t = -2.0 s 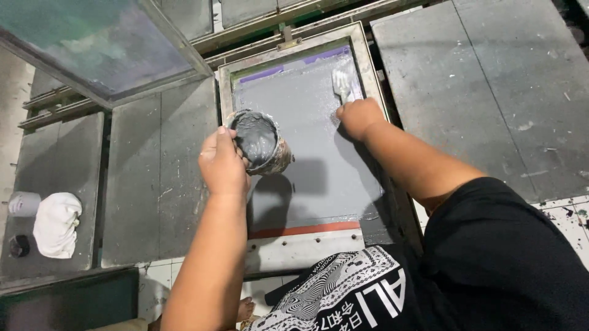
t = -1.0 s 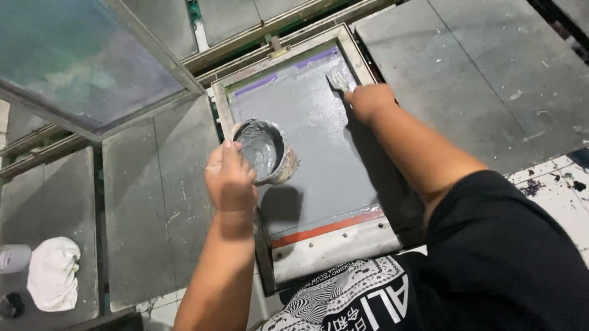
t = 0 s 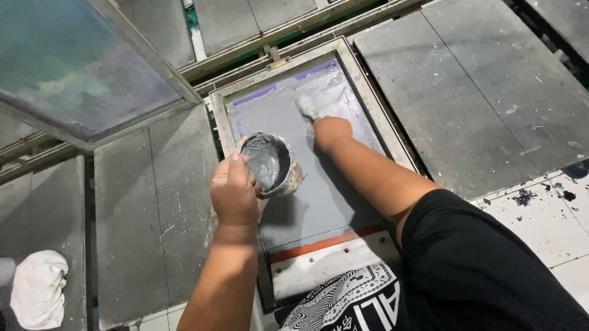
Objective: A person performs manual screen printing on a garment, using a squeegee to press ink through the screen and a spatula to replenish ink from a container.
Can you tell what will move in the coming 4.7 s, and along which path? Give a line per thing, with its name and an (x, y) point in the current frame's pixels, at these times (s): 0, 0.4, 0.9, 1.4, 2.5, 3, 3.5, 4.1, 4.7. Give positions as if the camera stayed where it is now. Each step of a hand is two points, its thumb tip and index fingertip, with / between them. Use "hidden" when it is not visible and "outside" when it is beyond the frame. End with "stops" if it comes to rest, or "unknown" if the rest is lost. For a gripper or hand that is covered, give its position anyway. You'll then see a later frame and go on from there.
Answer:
small bucket of gray ink: (269, 165) (262, 171) (255, 175) (248, 178) (243, 186) (263, 183) (256, 185) (250, 181) (247, 175)
ink spatula: (309, 109) (334, 94) (271, 126) (309, 102) (301, 149) (284, 171) (267, 193) (268, 186) (268, 176)
left hand: (237, 155)/(250, 160) (231, 161)/(246, 165) (224, 169)/(240, 174) (216, 174)/(232, 178) (209, 181)/(224, 186) (253, 185)/(265, 195) (245, 189)/(258, 202) (231, 184)/(248, 194) (206, 169)/(223, 176)
right hand: (318, 130)/(320, 131) (340, 112)/(339, 104) (280, 138)/(285, 143) (319, 119)/(319, 121) (337, 157)/(333, 152) (299, 187)/(306, 192) (276, 193)/(284, 202) (289, 188)/(292, 204) (313, 193)/(312, 208)

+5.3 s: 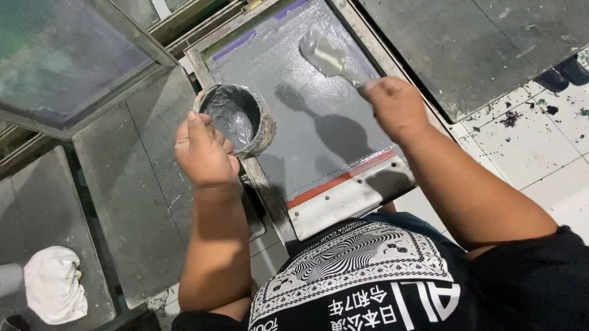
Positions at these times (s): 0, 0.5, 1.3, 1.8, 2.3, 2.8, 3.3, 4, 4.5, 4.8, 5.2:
small bucket of gray ink: (235, 120) (225, 130) (259, 124) (276, 138) (267, 147) (252, 152) (240, 154) (238, 150) (231, 148) (236, 147) (235, 143)
ink spatula: (332, 63) (328, 106) (332, 114) (344, 102) (350, 97) (336, 110) (299, 135) (289, 136) (339, 104) (318, 106) (323, 110)
left hand: (191, 113)/(209, 120) (180, 130)/(200, 135) (210, 132)/(232, 138) (231, 153)/(249, 157) (224, 163)/(245, 164) (213, 158)/(231, 163) (199, 161)/(220, 170) (194, 158)/(216, 166) (189, 156)/(212, 163) stops
right hand: (364, 90)/(366, 93) (361, 125)/(354, 113) (371, 124)/(359, 122) (381, 110)/(373, 108) (395, 117)/(381, 105) (370, 138)/(360, 123) (337, 162)/(322, 146) (325, 157)/(310, 145) (358, 135)/(360, 127) (344, 130)/(347, 124) (341, 137)/(346, 137)

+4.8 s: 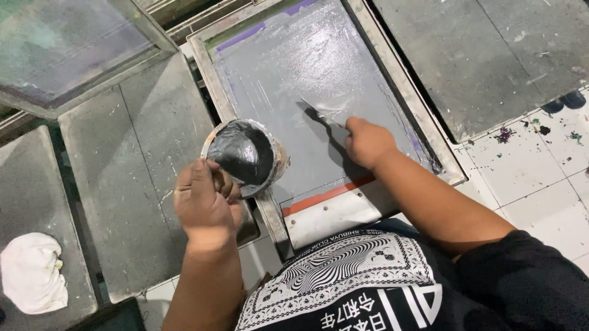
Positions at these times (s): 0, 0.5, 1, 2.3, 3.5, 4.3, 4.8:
small bucket of gray ink: (244, 157) (242, 151) (236, 154) (241, 156) (241, 163) (265, 168) (280, 178)
ink spatula: (326, 112) (331, 117) (328, 75) (308, 108) (310, 99) (365, 137) (360, 139)
left hand: (198, 162)/(220, 170) (197, 160)/(217, 168) (190, 166)/(211, 174) (197, 166)/(219, 173) (196, 172)/(217, 181) (223, 178)/(244, 195) (239, 187)/(260, 207)
right hand: (350, 140)/(354, 133) (347, 147)/(351, 146) (347, 105)/(347, 88) (346, 136)/(336, 121) (351, 114)/(347, 108) (416, 132)/(398, 126) (409, 141)/(387, 137)

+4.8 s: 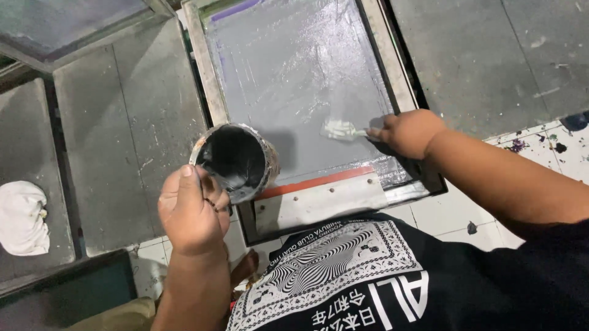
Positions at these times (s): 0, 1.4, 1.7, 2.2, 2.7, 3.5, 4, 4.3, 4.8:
small bucket of gray ink: (235, 162) (268, 178) (262, 180) (261, 183) (220, 176) (204, 165) (229, 164) (220, 165) (232, 163)
ink spatula: (346, 131) (331, 91) (345, 116) (311, 96) (302, 69) (283, 91) (253, 74) (281, 135) (312, 128)
left hand: (189, 164)/(207, 188) (220, 191)/(240, 200) (217, 195)/(239, 205) (214, 202)/(236, 211) (171, 189)/(191, 200) (169, 182)/(185, 195) (193, 186)/(212, 192) (190, 180)/(213, 189) (203, 156)/(223, 161)
right hand: (395, 141)/(374, 134) (348, 94)/(365, 94) (392, 114)/(389, 110) (330, 98)/(346, 100) (342, 77)/(333, 68) (331, 92)/(314, 82) (288, 67)/(278, 66) (309, 127)/(311, 120) (360, 128)/(347, 117)

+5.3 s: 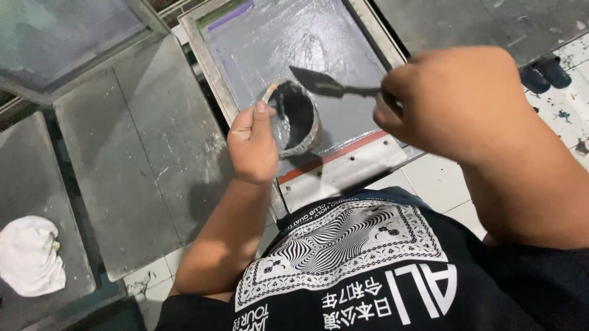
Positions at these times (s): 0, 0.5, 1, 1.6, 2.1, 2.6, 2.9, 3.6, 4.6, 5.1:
small bucket of gray ink: (289, 118) (290, 111) (278, 109) (264, 100) (248, 97) (272, 86) (259, 89) (248, 95) (288, 113) (301, 116)
ink spatula: (329, 85) (305, 110) (287, 129) (301, 88) (335, 72) (308, 84) (341, 59) (337, 83) (328, 82) (326, 72)
left hand: (258, 107)/(273, 110) (282, 117)/(295, 125) (257, 111)/(277, 121) (230, 96)/(250, 103) (211, 98)/(227, 109) (239, 82)/(258, 88) (225, 86)/(244, 94) (205, 96)/(225, 106) (244, 125)/(267, 130) (257, 129)/(276, 134)
right hand: (382, 101)/(410, 108) (318, 136)/(329, 145) (301, 135)/(307, 130) (349, 80)/(345, 89) (372, 79)/(379, 82) (354, 93)/(352, 89) (379, 75)/(378, 69) (376, 90)/(365, 85) (365, 89)/(361, 90) (349, 94)/(354, 96)

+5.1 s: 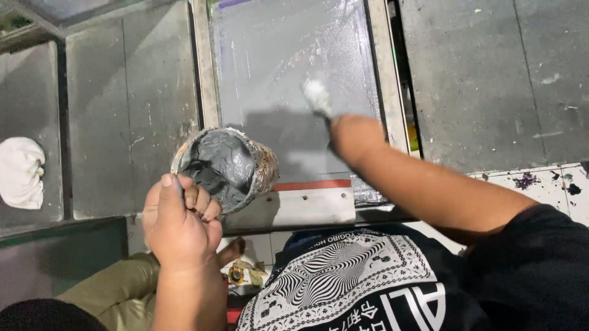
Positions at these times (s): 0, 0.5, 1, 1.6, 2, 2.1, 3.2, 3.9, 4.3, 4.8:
small bucket of gray ink: (226, 169) (202, 161) (242, 140) (268, 134) (351, 135) (391, 150) outside outside outside outside
ink spatula: (319, 99) (308, 92) (333, 112) (361, 118) (440, 142) (489, 165) outside outside outside outside
left hand: (167, 176)/(188, 185) (161, 155)/(172, 162) (218, 103)/(231, 119) (247, 101)/(257, 111) (337, 96)/(340, 109) (382, 108)/(384, 122) outside outside outside outside
right hand: (335, 131)/(341, 134) (327, 124)/(332, 121) (350, 148)/(358, 145) (374, 154)/(380, 159) (439, 185)/(443, 190) (483, 213)/(484, 221) outside outside outside outside

